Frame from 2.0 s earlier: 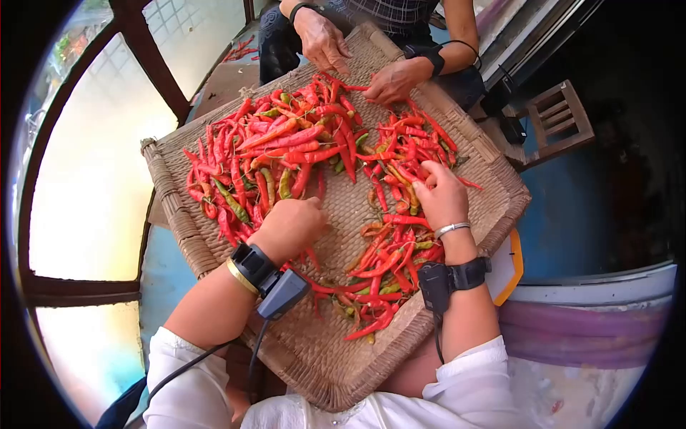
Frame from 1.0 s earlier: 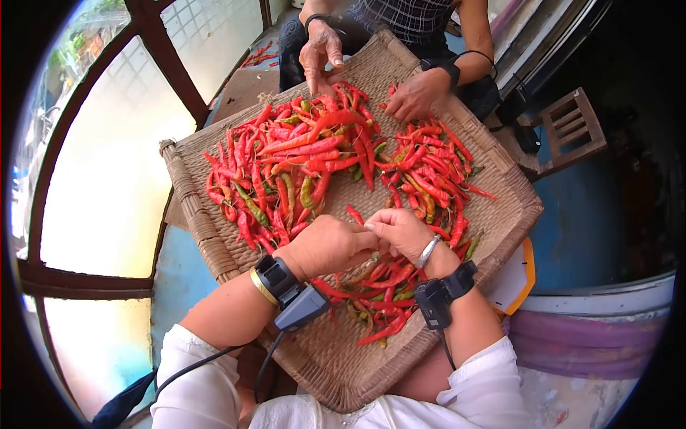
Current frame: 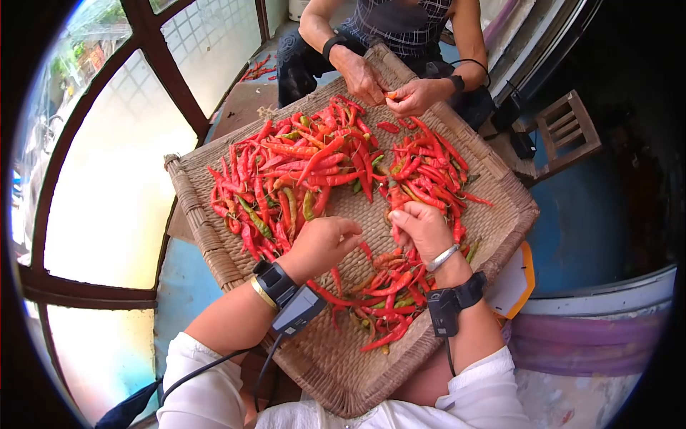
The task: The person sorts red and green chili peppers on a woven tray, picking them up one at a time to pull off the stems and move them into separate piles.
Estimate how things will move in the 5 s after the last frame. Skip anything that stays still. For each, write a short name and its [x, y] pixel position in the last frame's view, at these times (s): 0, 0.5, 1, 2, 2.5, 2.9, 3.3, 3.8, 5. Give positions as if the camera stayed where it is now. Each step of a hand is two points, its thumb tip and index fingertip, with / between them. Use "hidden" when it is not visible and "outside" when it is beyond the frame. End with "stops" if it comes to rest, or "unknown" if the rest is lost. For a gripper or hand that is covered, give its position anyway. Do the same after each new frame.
slender red chili: [328, 296] [328, 296] [328, 296] [328, 296] [328, 296] [328, 296] [341, 304] [348, 279] hidden
left hand: [361, 238]/[356, 237] [341, 250]/[342, 243] [349, 254]/[345, 246] [332, 278]/[327, 269] [361, 257]/[360, 252] [305, 275]/[314, 266] [320, 297]/[319, 288] [343, 284]/[346, 280] [314, 284]/[310, 279]
right hand: [393, 212]/[393, 224] [364, 247]/[367, 230] [359, 262]/[362, 256] [393, 233]/[385, 229] [478, 217]/[468, 214] [446, 225]/[433, 224] [386, 237]/[377, 238] [353, 260]/[347, 250] [371, 270]/[373, 256]

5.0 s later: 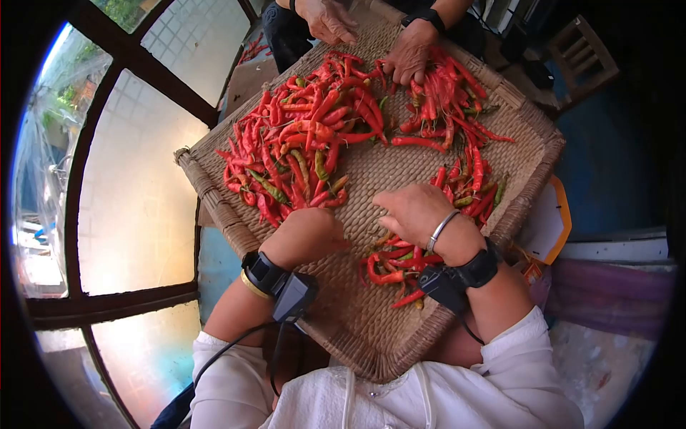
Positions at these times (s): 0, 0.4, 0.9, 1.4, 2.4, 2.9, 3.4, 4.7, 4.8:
thick yellow-green chili: [319, 164] [319, 164] [319, 164] [319, 164] [404, 175] [440, 142] hidden hidden hidden
short olive-green chili: hidden hidden hidden hidden [329, 178] [329, 178] [329, 178] [435, 142] [435, 142]
left hand: [333, 243]/[329, 237] [355, 223]/[354, 211] [330, 210]/[324, 192] [360, 222]/[355, 214] [339, 212]/[340, 203] [342, 212]/[337, 205] [333, 212]/[334, 207] [341, 208]/[343, 206] [340, 212]/[340, 210]
right hand: [388, 219]/[390, 205] [369, 210]/[369, 206] [413, 172]/[422, 162] [378, 218]/[373, 202] [420, 169]/[421, 156] [380, 253]/[384, 243] [414, 186]/[417, 163] [444, 144]/[443, 129] [416, 160]/[414, 142]

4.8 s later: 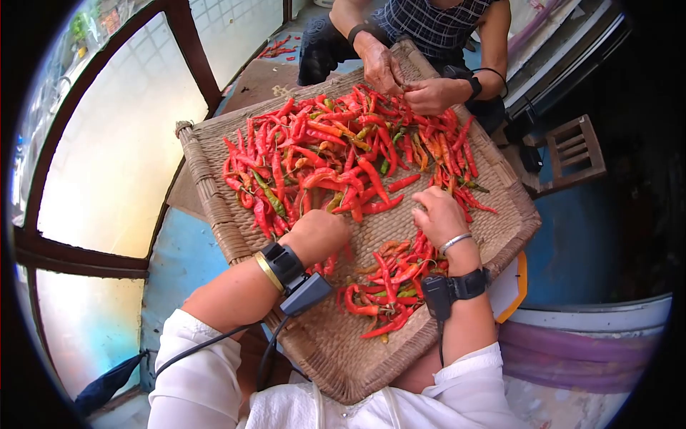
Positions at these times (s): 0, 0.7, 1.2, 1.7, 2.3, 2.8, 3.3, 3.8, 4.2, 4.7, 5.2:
straight red chili: [383, 205] [388, 224] [430, 193] [430, 193] [430, 193] [430, 193] [430, 193] hidden hidden hidden hidden
thin red chili: hidden hidden hidden [397, 204] [393, 194] [394, 192] [392, 192] [453, 192] hidden hidden hidden
left hand: [334, 239]/[334, 238] [347, 245]/[352, 239] [384, 234]/[383, 233] [347, 260]/[361, 253] [341, 268]/[341, 266] [341, 273]/[341, 270] [344, 274]/[344, 270] [343, 271]/[343, 266] [346, 258]/[338, 259] [348, 264]/[341, 259] [392, 263]/[396, 251]
right hand: [418, 212]/[420, 196] [405, 226]/[409, 221] [445, 218]/[450, 206] [407, 217]/[405, 195] [386, 221]/[388, 215] [391, 217]/[394, 213] [394, 211]/[392, 204] [458, 206]/[456, 204] [421, 216]/[421, 204] [403, 205]/[401, 205] [455, 221]/[462, 201]

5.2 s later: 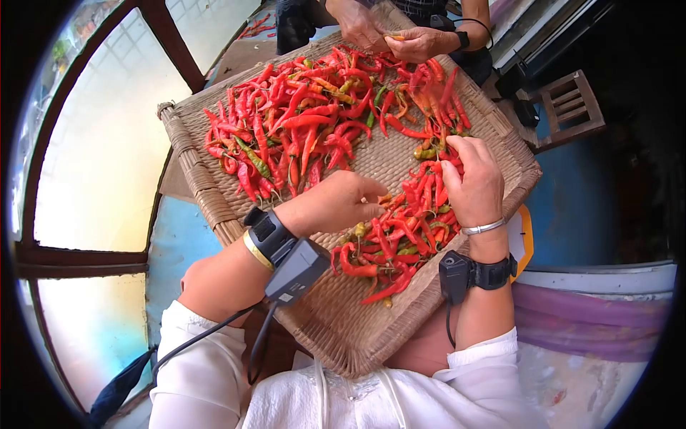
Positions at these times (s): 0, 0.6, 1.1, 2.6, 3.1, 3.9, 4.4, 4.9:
long broad red chili: hidden hidden hidden [349, 187] [360, 169] [439, 158] hidden hidden
left hand: [383, 212]/[388, 200] [329, 213]/[327, 210] [337, 163]/[342, 152] [337, 175]/[343, 164] [347, 150]/[349, 144] [334, 174]/[346, 156] [325, 175]/[323, 166] [331, 178]/[328, 171]
right hand: [450, 162]/[454, 139] [361, 229]/[366, 217] [434, 172]/[444, 171] [407, 158]/[417, 161] [396, 170]/[399, 149] [379, 197]/[376, 175] [437, 147]/[438, 137] [371, 185]/[366, 177]

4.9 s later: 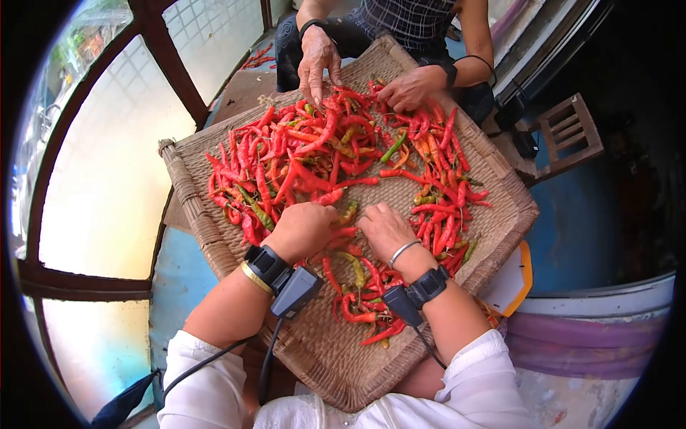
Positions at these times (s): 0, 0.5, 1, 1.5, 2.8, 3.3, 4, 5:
green-orange chili: [348, 212] [354, 212] [392, 215] [450, 214] [450, 214] hidden hidden hidden
plump red chili: hidden hidden hidden hidden hidden [345, 227] [358, 238] hidden
left hand: [332, 231]/[329, 223] [333, 218]/[336, 212] [351, 222]/[348, 215] [320, 248]/[317, 237] [338, 237]/[337, 232] [336, 239]/[332, 226] [344, 245]/[339, 240] [336, 262]/[339, 248]
right hand: [371, 235]/[366, 227] [453, 206]/[456, 192] [407, 233]/[411, 221] [375, 254]/[373, 235] [381, 237]/[379, 216] [419, 201]/[427, 195] [370, 241]/[366, 220] [380, 223]/[378, 222]

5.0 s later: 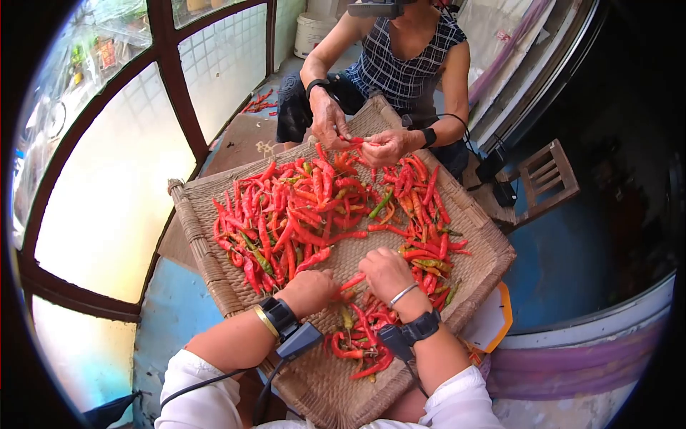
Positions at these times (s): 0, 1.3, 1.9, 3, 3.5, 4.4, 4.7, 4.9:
curved yellow-green chili: hidden [347, 280] [377, 249] [415, 236] hidden hidden hidden hidden
long bent red chili: hidden hidden [331, 272] [333, 290] [330, 283] [334, 297] stops
left hand: [328, 305]/[330, 292] [325, 275]/[322, 269] [336, 265]/[340, 267] [306, 289]/[304, 285] [308, 300]/[310, 294] [312, 300]/[309, 297] stops
right hand: [367, 272]/[366, 271] [364, 257]/[367, 246] [385, 253]/[380, 242] [377, 267]/[380, 250] [337, 294]/[333, 290] [390, 251]/[394, 233] [355, 267]/[353, 245] [362, 264]/[363, 256]

